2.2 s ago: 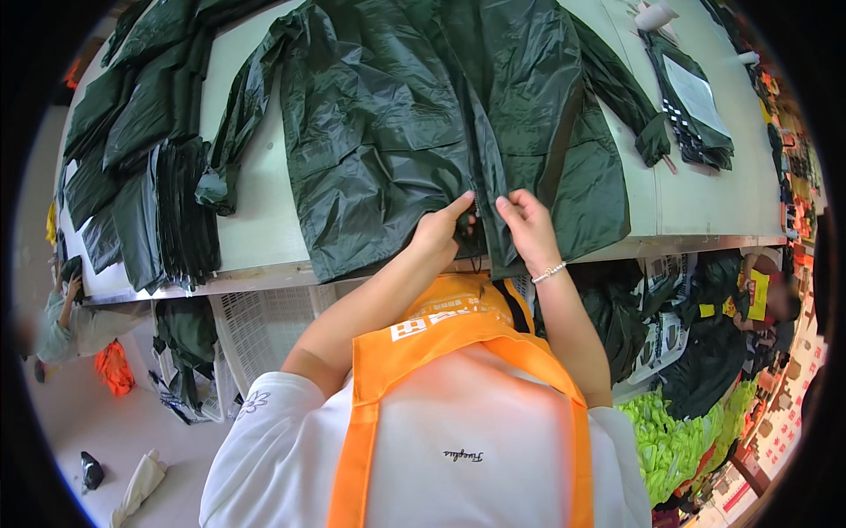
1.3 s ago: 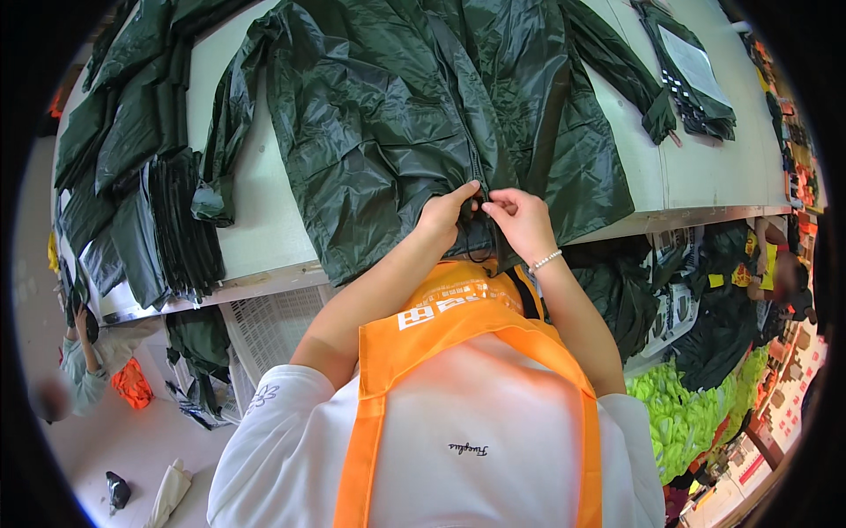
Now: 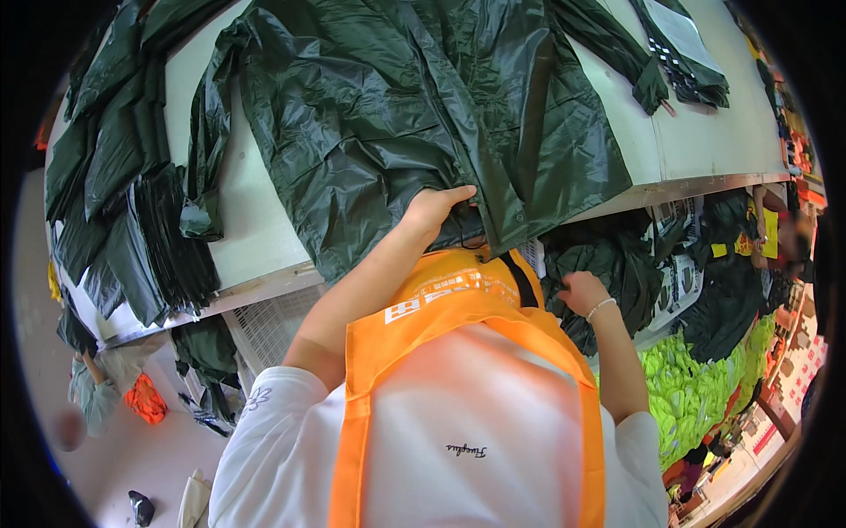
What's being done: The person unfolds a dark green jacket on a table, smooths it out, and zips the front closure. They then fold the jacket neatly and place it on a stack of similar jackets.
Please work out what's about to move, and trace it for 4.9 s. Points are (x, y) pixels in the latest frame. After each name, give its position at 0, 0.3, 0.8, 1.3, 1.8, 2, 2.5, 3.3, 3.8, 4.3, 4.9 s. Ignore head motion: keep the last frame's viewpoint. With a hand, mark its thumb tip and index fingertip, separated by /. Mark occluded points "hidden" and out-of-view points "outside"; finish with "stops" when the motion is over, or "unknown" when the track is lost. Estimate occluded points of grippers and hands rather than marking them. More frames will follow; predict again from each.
dark green jacket: (426, 99) (432, 99) (433, 96) (432, 98) (460, 91) (459, 93) (467, 104) (464, 106) (453, 109) stops
pink thread snips: (668, 108) (668, 108) (668, 108) (668, 108) (668, 108) (660, 105) (621, 189) (554, 220) stops
thin black cord scrap: (467, 243) (468, 244) (470, 243) (473, 244) (489, 225) (496, 216) (514, 195) stops
left hand: (471, 188)/(470, 196) (472, 184)/(471, 189) (470, 186)/(469, 192) (473, 187)/(470, 198) (469, 220)/(467, 216) (483, 227)/(477, 230) (526, 196)/(524, 198) (526, 202)/(527, 203) (526, 203)/(527, 202) (527, 208)/(527, 212) (525, 209)/(524, 211)
right hand: (559, 288)/(564, 284) (494, 231)/(498, 227) (500, 222)/(501, 223) (494, 221)/(493, 223) (645, 102)/(641, 96) (654, 109)/(655, 99) (623, 201)/(621, 194) (552, 230)/(559, 225) (548, 221)/(554, 214) (540, 214)/(544, 209) (537, 208)/(541, 204)

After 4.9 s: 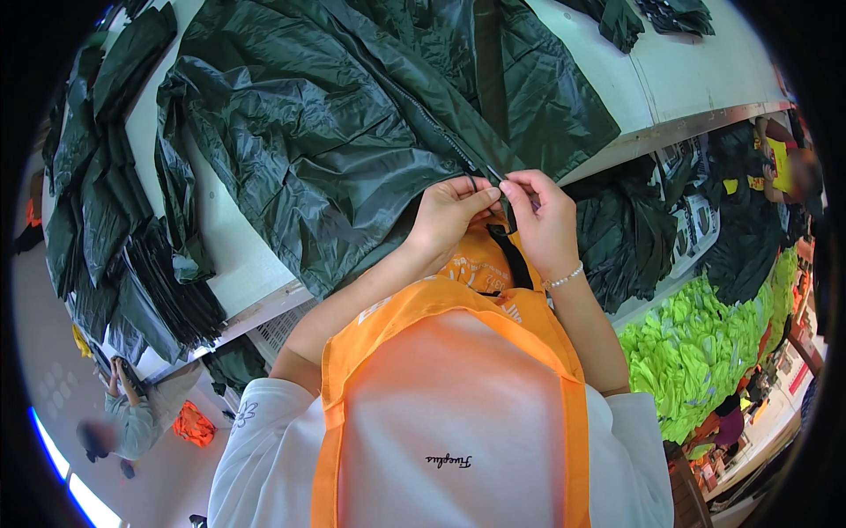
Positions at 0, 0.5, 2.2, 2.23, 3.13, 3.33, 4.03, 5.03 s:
dark green jacket: (383, 99) (389, 96) (395, 88) (394, 89) (391, 90) (390, 90) (385, 117) (385, 79)
pink thread snips: (521, 193) (557, 155) (532, 144) (530, 144) (511, 142) (512, 141) (674, 60) (676, 73)
thin black cord scrap: (471, 182) (451, 162) (470, 147) (470, 147) (460, 145) (460, 145) hidden hidden
left hand: (493, 189)/(493, 191) (464, 152)/(468, 149) (492, 145)/(489, 141) (491, 145)/(489, 142) (489, 143)/(484, 142) (490, 143)/(484, 143) (403, 349)/(397, 349) (347, 220)/(363, 209)
right hand: (505, 187)/(511, 181) (541, 169)/(539, 167) (528, 154)/(535, 135) (526, 154)/(533, 137) (514, 152)/(518, 141) (514, 151)/(518, 141) (673, 65)/(677, 69) (395, 280)/(418, 275)

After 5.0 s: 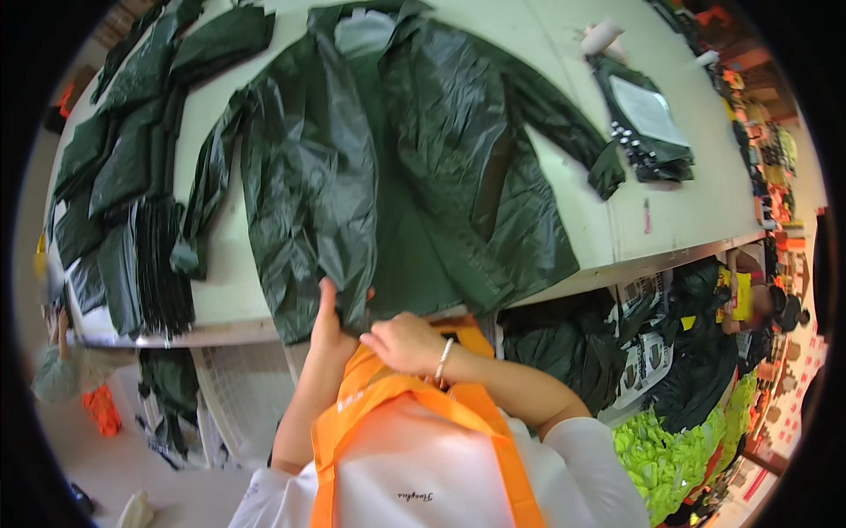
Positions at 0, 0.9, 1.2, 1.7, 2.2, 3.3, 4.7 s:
dark green jacket: (403, 178) (364, 183) (395, 182) (390, 180) (383, 198) (390, 199) (401, 223)
left hand: (342, 281)/(356, 278) (256, 281)/(278, 269) (401, 273)/(400, 285) (404, 268)/(405, 268) (385, 297)/(390, 298) (393, 302)/(394, 302) (414, 380)/(397, 378)
right hand: (365, 342)/(383, 346) (527, 206)/(528, 178) (402, 299)/(405, 289) (421, 320)/(426, 326) (412, 310)/(411, 312) (407, 308)/(405, 310) (371, 60)/(371, 59)

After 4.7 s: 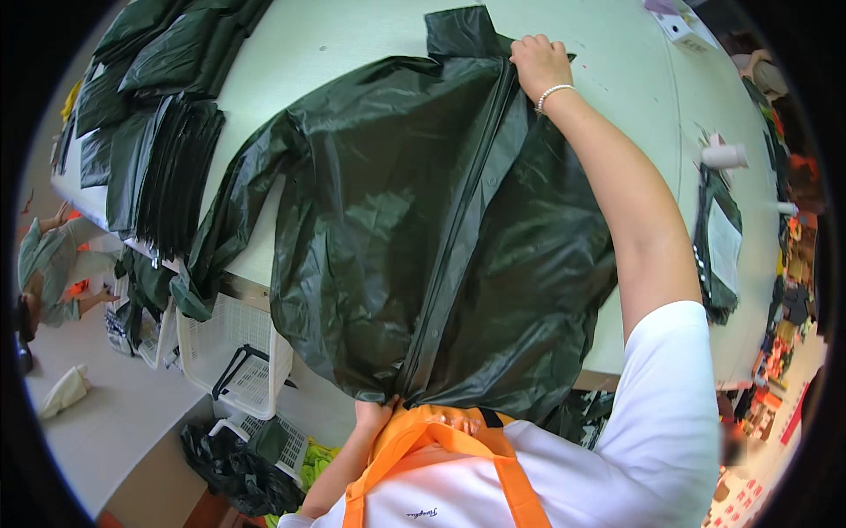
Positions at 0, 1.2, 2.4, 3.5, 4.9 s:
dark green jacket: (449, 231) (433, 181) (428, 174) (423, 183) (442, 199)
left hand: (398, 395)/(380, 383) (445, 89)/(417, 92) (448, 97)/(432, 90) (428, 157)/(420, 154) (435, 202)/(424, 214)
right hand: (516, 60)/(515, 59) (461, 88)/(470, 90) (433, 144)/(448, 135) (427, 172)/(433, 177) (448, 214)/(451, 209)

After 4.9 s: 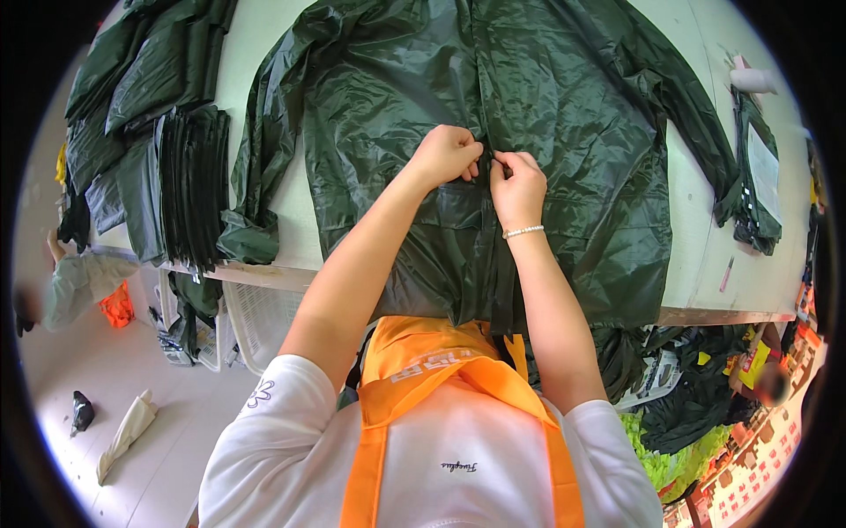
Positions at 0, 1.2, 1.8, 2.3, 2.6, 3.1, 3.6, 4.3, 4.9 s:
dark green jacket: (486, 145) (484, 177) (488, 165) (492, 182) (488, 189) (522, 168) (495, 160) (426, 175) (386, 213)
pink thread snips: (726, 276) (726, 276) (726, 276) (726, 276) (726, 276) (726, 276) (721, 252) (476, 230) (340, 274)
left hand: (480, 149)/(471, 163) (461, 289)/(459, 277) (467, 298)/(468, 288) (466, 294)/(472, 293) (462, 293)/(470, 292) (460, 297)/(464, 290) (480, 313)/(453, 319) (316, 256)/(298, 248) (323, 270)/(325, 256)
right hand: (496, 160)/(498, 153) (496, 301)/(497, 289) (486, 305)/(487, 296) (483, 320)/(490, 300) (500, 317)/(488, 305) (530, 303)/(513, 295) (723, 255)/(723, 255) (475, 223)/(473, 200) (339, 280)/(341, 258)

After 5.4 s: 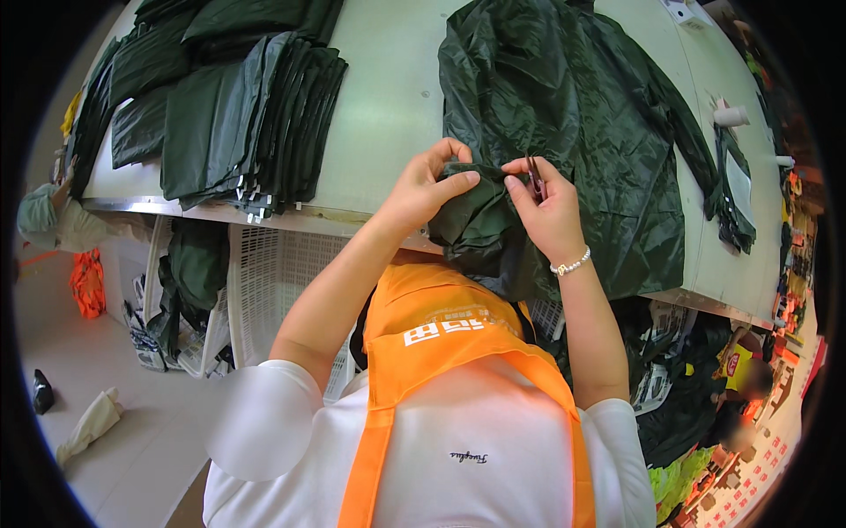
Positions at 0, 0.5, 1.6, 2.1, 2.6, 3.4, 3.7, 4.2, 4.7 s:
pink thread snips: (534, 180) (536, 195) (545, 162) (543, 165) (541, 155) (529, 180) (537, 178) (533, 165) (526, 179)
left hand: (474, 180)/(469, 166) (468, 175)/(471, 123) (477, 181)/(477, 173) (487, 190)/(481, 184) (484, 178)/(478, 175) (492, 181)/(487, 176) stops
right hand: (509, 178)/(509, 173) (507, 189)/(503, 166) (512, 165)/(515, 155) (516, 158)/(518, 153) (535, 169)/(545, 164) (518, 179)/(527, 171) (513, 178)/(518, 173) (535, 174)/(543, 168) (515, 182)/(527, 174)

